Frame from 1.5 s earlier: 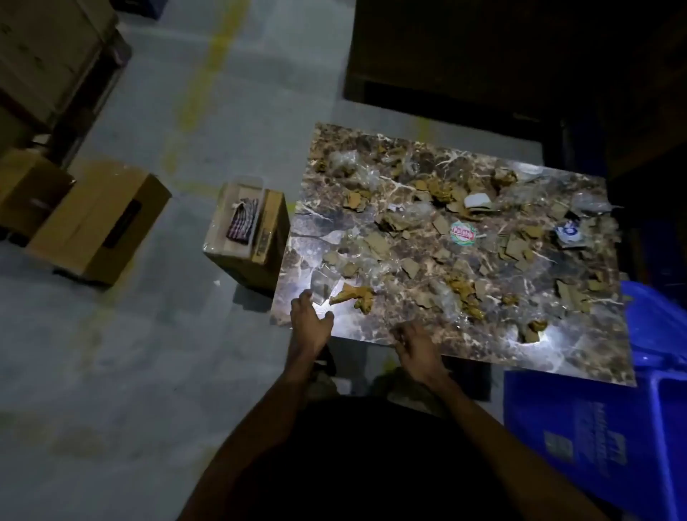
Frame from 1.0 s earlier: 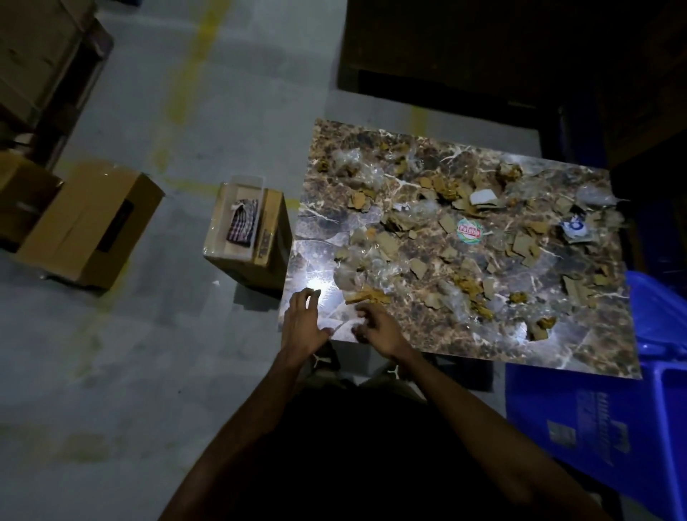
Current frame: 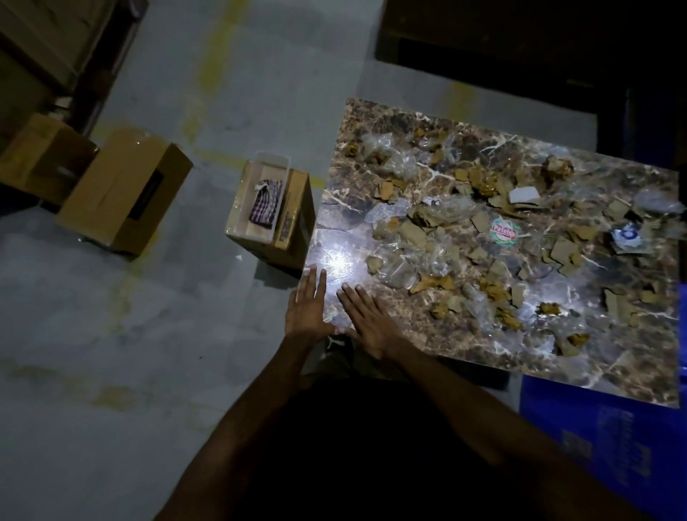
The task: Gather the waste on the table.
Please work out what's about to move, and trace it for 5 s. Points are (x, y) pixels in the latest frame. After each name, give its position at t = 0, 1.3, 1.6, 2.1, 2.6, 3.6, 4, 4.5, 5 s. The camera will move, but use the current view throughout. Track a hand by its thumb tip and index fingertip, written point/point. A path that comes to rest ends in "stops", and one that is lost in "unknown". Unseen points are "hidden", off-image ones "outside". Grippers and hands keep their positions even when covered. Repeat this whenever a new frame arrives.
cardboard and clear plastic scraps: (488, 236) (480, 228) (486, 228) (489, 230) (486, 227) (482, 216) (487, 222) (492, 223) (491, 217)
left hand: (342, 329)/(321, 269) (316, 283)/(326, 226) (313, 275)/(327, 233) (323, 265)/(336, 203) (321, 236)/(335, 201) (332, 211)/(333, 179) (324, 220)/(330, 167) (323, 205)/(339, 157) (328, 215)/(339, 157)
right hand: (341, 325)/(343, 290) (334, 253)/(349, 232) (351, 263)/(366, 243) (369, 249)/(384, 225) (356, 209)/(368, 189) (332, 203)/(340, 184) (354, 180)/(364, 165) (351, 157)/(362, 143) (367, 181)/(368, 171)

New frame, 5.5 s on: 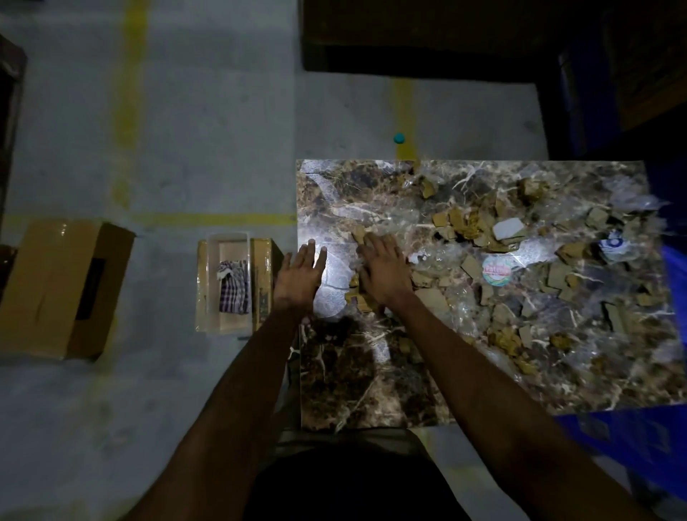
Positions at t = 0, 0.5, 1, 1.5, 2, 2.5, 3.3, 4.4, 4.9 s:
cardboard and clear plastic scraps: (488, 277) (490, 283) (492, 287) (505, 295) (504, 307) (501, 311) (521, 307) (522, 305) (538, 305)
left hand: (310, 285)/(320, 244) (314, 294)/(320, 245) (315, 303)/(320, 285) (362, 383)/(343, 338) (359, 406)/(351, 361) (385, 428)/(383, 386) (453, 449)/(441, 409) (498, 447)/(481, 407) (558, 437)/(528, 397)
right hand: (363, 268)/(363, 246) (370, 261)/(375, 239) (350, 338)/(344, 307) (367, 355)/(359, 325) (382, 383)/(385, 349) (405, 400)/(404, 366) (469, 428)/(450, 397) (511, 418)/(494, 384) (564, 423)/(550, 394)

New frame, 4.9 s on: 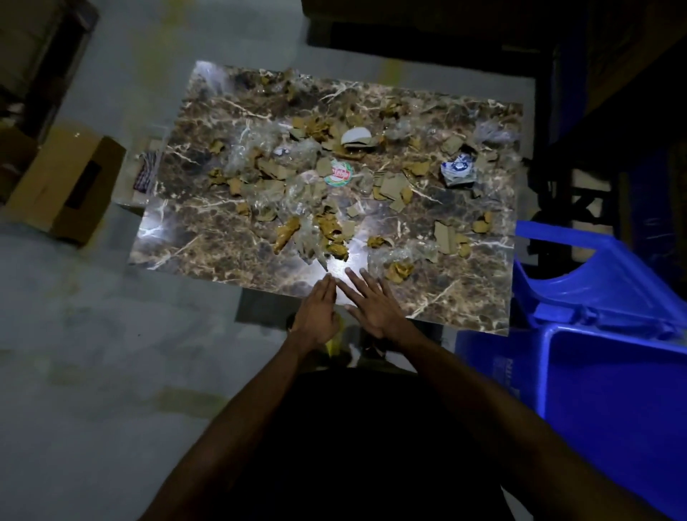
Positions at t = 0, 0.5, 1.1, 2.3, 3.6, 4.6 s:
cardboard and clear plastic scraps: (333, 185) (339, 186) (335, 185) (356, 186) (344, 179) (339, 176)
blue and white wrapper: (458, 170) (458, 170) (458, 170) (458, 170) (442, 173) (413, 183)
left hand: (334, 315)/(329, 284) (359, 316)/(359, 277) (373, 298)/(372, 289) (438, 273)/(430, 259) (426, 222)/(431, 194) (430, 215)/(430, 215)
right hand: (347, 306)/(341, 279) (396, 307)/(427, 285) (422, 278)/(449, 270) (480, 238)/(498, 223) (455, 177)/(460, 165) (470, 140)/(468, 138)

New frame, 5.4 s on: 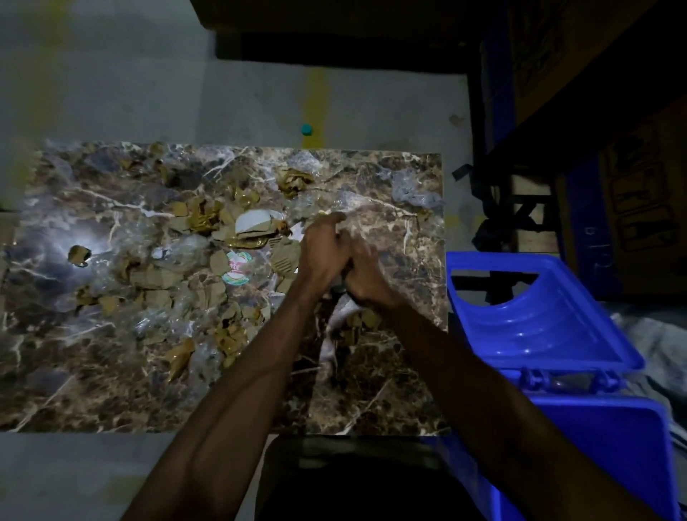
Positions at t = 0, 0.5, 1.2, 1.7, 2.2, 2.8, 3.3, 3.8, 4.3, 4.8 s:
cardboard and clear plastic scraps: (225, 279) (231, 275) (230, 275) (221, 274) (212, 270) (203, 273) (230, 294) (222, 294) (205, 291) (190, 292)
white plastic piece: (253, 221) (253, 221) (253, 221) (253, 221) (253, 221) (253, 221) (253, 221) (253, 221) (253, 221) (231, 273)
left hand: (343, 230)/(342, 216) (355, 247)/(362, 231) (349, 223)/(350, 208) (324, 212)/(325, 196) (301, 196)/(305, 178) (280, 203)/(279, 190) (217, 221)/(217, 207) (210, 219)/(214, 221) (170, 200)/(174, 176) (125, 180)/(133, 165)
right hand: (337, 260)/(335, 239) (424, 231)/(443, 209) (386, 199)/(396, 185) (386, 177)/(390, 167) (345, 200)/(346, 200) (302, 204)/(302, 199) (247, 225)/(249, 215) (214, 206)/(219, 195) (199, 195)/(203, 185) (168, 216)/(177, 195)

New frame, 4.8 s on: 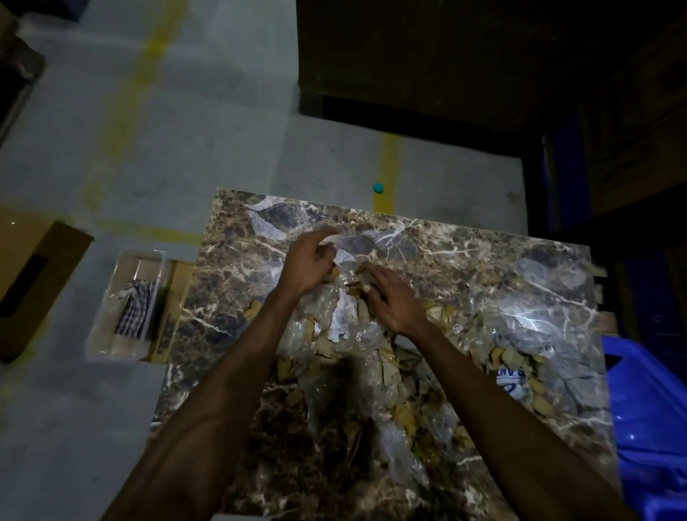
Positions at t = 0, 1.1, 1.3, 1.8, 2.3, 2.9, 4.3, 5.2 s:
cardboard and clear plastic scraps: (386, 365) (390, 368) (395, 370) (416, 393) (419, 405) (401, 393) (402, 379) (426, 385)
crumpled brown tape strip: (352, 440) (352, 440) (352, 440) (352, 440) (352, 440) (358, 437) (369, 460) hidden
left hand: (334, 245)/(339, 231) (282, 309)/(283, 297) (286, 343)/(281, 323) (297, 387)/(291, 357) (325, 480)/(322, 452) (315, 459)/(306, 422) (333, 462)/(336, 463) (406, 468)/(413, 462)
right hand: (367, 284)/(365, 262) (318, 349)/(311, 316) (321, 360)/(316, 325) (375, 404)/(370, 368) (399, 513)/(388, 464) (360, 496)/(350, 473) (401, 497)/(409, 483) (476, 455)/(474, 442)

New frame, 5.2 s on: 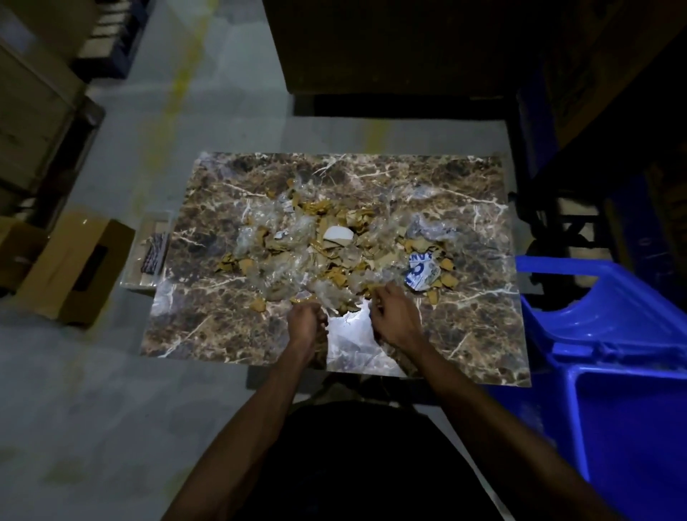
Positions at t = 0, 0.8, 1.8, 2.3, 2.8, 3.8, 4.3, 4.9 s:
blue and white wrapper: (421, 271) (406, 267) (398, 258) (395, 268) (394, 267) (391, 261) stops
left hand: (319, 313)/(326, 311) (341, 257)/(340, 250) (348, 256)/(351, 248) (348, 251)/(351, 244) (345, 258)/(349, 253) (300, 295)/(295, 305) (321, 315)/(335, 305) (325, 313)/(337, 311)
right hand: (374, 303)/(377, 298) (429, 284)/(456, 276) (436, 252)/(433, 255) (417, 242)/(421, 236) (401, 266)/(417, 256) (378, 298)/(375, 296) (354, 315)/(353, 291) (343, 336)/(335, 314)

